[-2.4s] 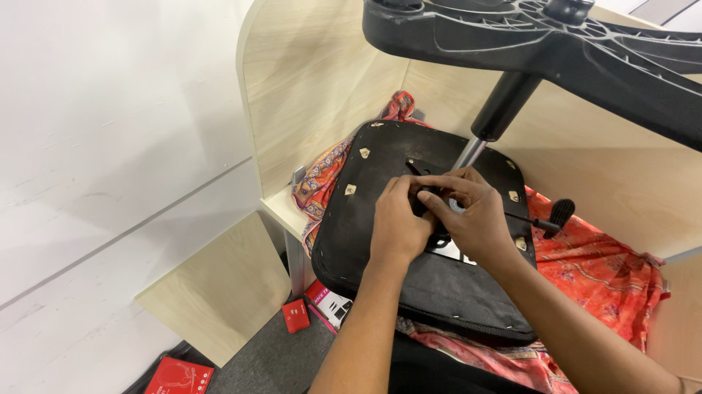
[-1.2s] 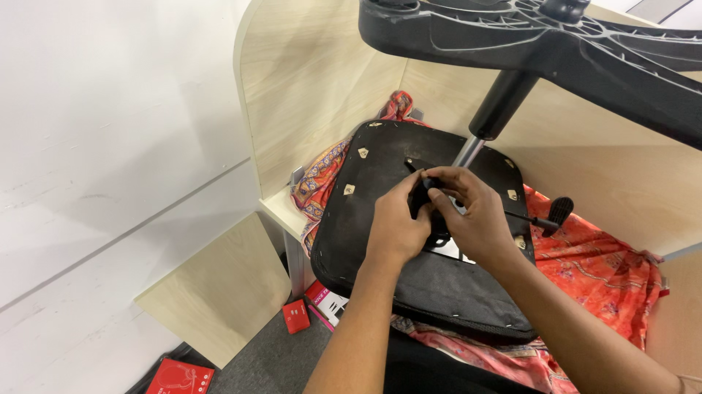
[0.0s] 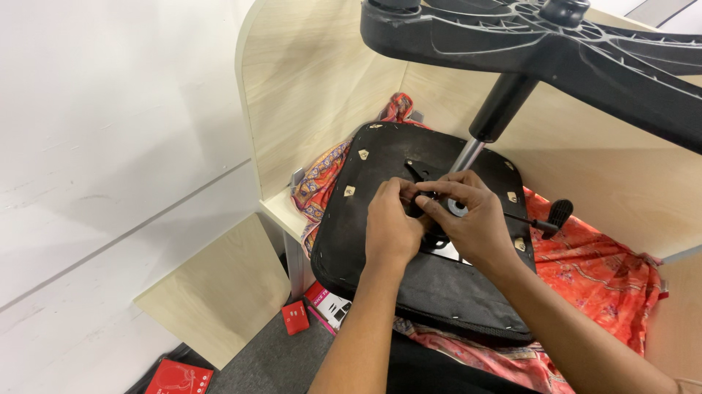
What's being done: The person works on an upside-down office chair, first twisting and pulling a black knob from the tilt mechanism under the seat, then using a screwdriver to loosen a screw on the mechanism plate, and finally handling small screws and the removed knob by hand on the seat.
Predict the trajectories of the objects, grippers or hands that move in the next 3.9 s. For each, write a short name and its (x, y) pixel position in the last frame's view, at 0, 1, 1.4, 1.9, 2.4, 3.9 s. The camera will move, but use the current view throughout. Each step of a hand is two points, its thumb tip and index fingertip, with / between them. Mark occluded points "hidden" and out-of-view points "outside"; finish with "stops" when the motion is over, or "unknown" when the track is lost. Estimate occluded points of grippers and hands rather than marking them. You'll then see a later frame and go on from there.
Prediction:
left hand: (428, 212)/(413, 196) (431, 211)/(416, 195) (436, 205)/(432, 178) (433, 207)/(430, 174) (431, 206)/(430, 177) (432, 203)/(424, 174)
right hand: (424, 204)/(422, 187) (432, 199)/(427, 179) (437, 196)/(436, 177) (433, 198)/(430, 180) (428, 201)/(429, 179) (428, 196)/(425, 177)

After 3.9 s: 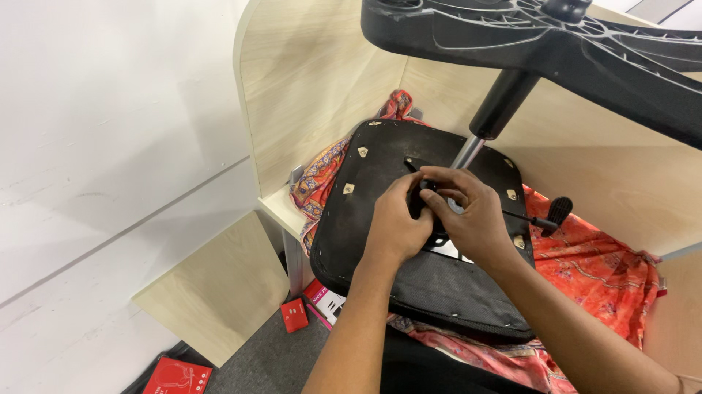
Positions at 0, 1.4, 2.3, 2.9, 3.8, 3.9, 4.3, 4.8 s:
left hand: (430, 200)/(423, 171) (431, 211)/(413, 196) (428, 204)/(426, 177) (428, 202)/(427, 177) (433, 207)/(424, 188) (432, 208)/(430, 180) (427, 216)/(409, 195) (434, 211)/(425, 190)

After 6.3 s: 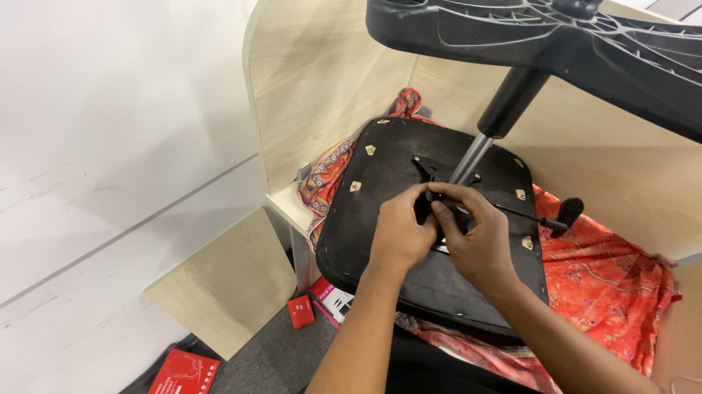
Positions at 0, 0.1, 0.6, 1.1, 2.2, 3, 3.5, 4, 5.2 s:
left hand: (436, 211)/(435, 189) (438, 214)/(428, 194) (435, 221)/(426, 202) (430, 210)/(419, 188) (435, 207)/(419, 187) (440, 209)/(423, 187) (429, 207)/(413, 190) (426, 209)/(418, 184) (420, 208)/(414, 169)
right hand: (435, 207)/(435, 187) (431, 212)/(431, 192) (435, 216)/(435, 194) (431, 201)/(427, 178) (430, 183)/(420, 180) (426, 196)/(425, 188) (421, 200)/(421, 182) (431, 188)/(427, 172) (424, 196)/(423, 180)

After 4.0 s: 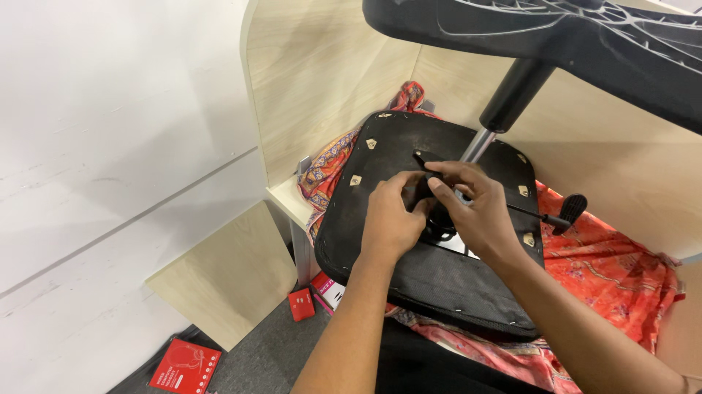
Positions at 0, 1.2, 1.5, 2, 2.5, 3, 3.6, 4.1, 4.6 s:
left hand: (427, 204)/(420, 179) (421, 202)/(416, 162) (434, 209)/(418, 192) (433, 197)/(421, 173) (427, 201)/(428, 169) (431, 200)/(429, 168) (428, 200)/(424, 167) (425, 198)/(425, 171) (430, 203)/(416, 183)
right hand: (433, 183)/(430, 166) (426, 191)/(425, 174) (424, 192)/(423, 176) (435, 186)/(430, 170) (434, 189)/(427, 171) (429, 188)/(430, 168) (425, 195)/(425, 176) (414, 197)/(412, 178) (420, 196)/(417, 177)

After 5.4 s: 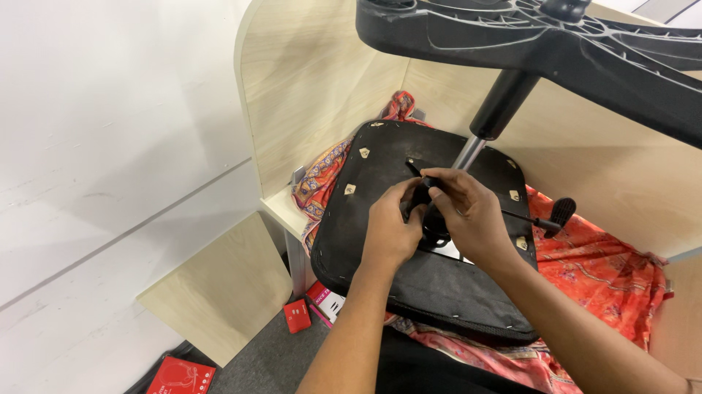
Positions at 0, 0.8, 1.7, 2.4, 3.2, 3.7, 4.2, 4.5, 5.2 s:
black-handled screwdriver: (422, 194) (407, 199) (416, 201) (413, 205) (419, 197) (422, 194) (427, 199) (421, 204) (416, 206)
left hand: (421, 207)/(419, 179) (417, 206)/(400, 191) (425, 210)/(417, 173) (422, 214)/(421, 189) (432, 203)/(420, 184) (428, 202)/(423, 173) (431, 208)/(424, 175) (433, 206)/(424, 187) (428, 212)/(425, 186)
right hand: (433, 193)/(427, 176) (406, 197)/(402, 185) (419, 198)/(418, 182) (414, 206)/(416, 188) (429, 194)/(434, 181) (430, 195)/(428, 176) (431, 200)/(430, 178) (423, 204)/(426, 180) (418, 201)/(423, 185)

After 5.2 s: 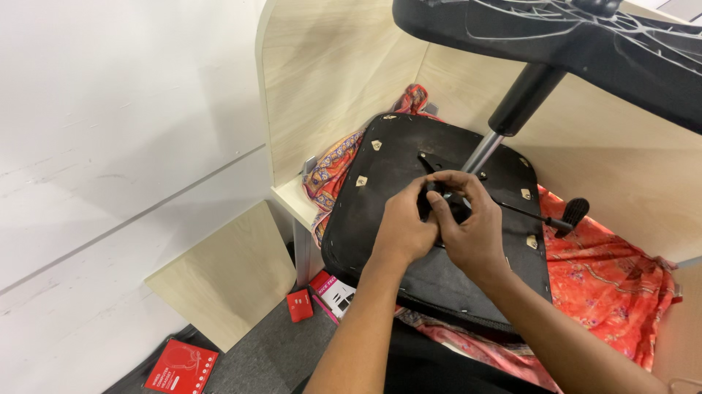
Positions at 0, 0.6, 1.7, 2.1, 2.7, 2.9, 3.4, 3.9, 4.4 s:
black-handled screwdriver: (427, 199) (424, 197) (405, 170) (391, 184) (391, 187) (393, 187) (433, 195) (469, 217) (473, 234)
left hand: (438, 206)/(436, 180) (436, 199)/(429, 170) (419, 174)/(403, 156) (404, 187)/(389, 170) (405, 190)/(390, 174) (407, 189)/(392, 171) (450, 203)/(435, 180) (400, 239)/(392, 229) (404, 237)/(390, 226)
right hand: (429, 194)/(435, 178) (425, 194)/(431, 174) (456, 207)/(444, 201) (420, 245)/(414, 230) (415, 240)/(407, 235) (411, 242)/(403, 241) (423, 216)/(428, 202) (449, 219)/(451, 217) (452, 236)/(458, 227)

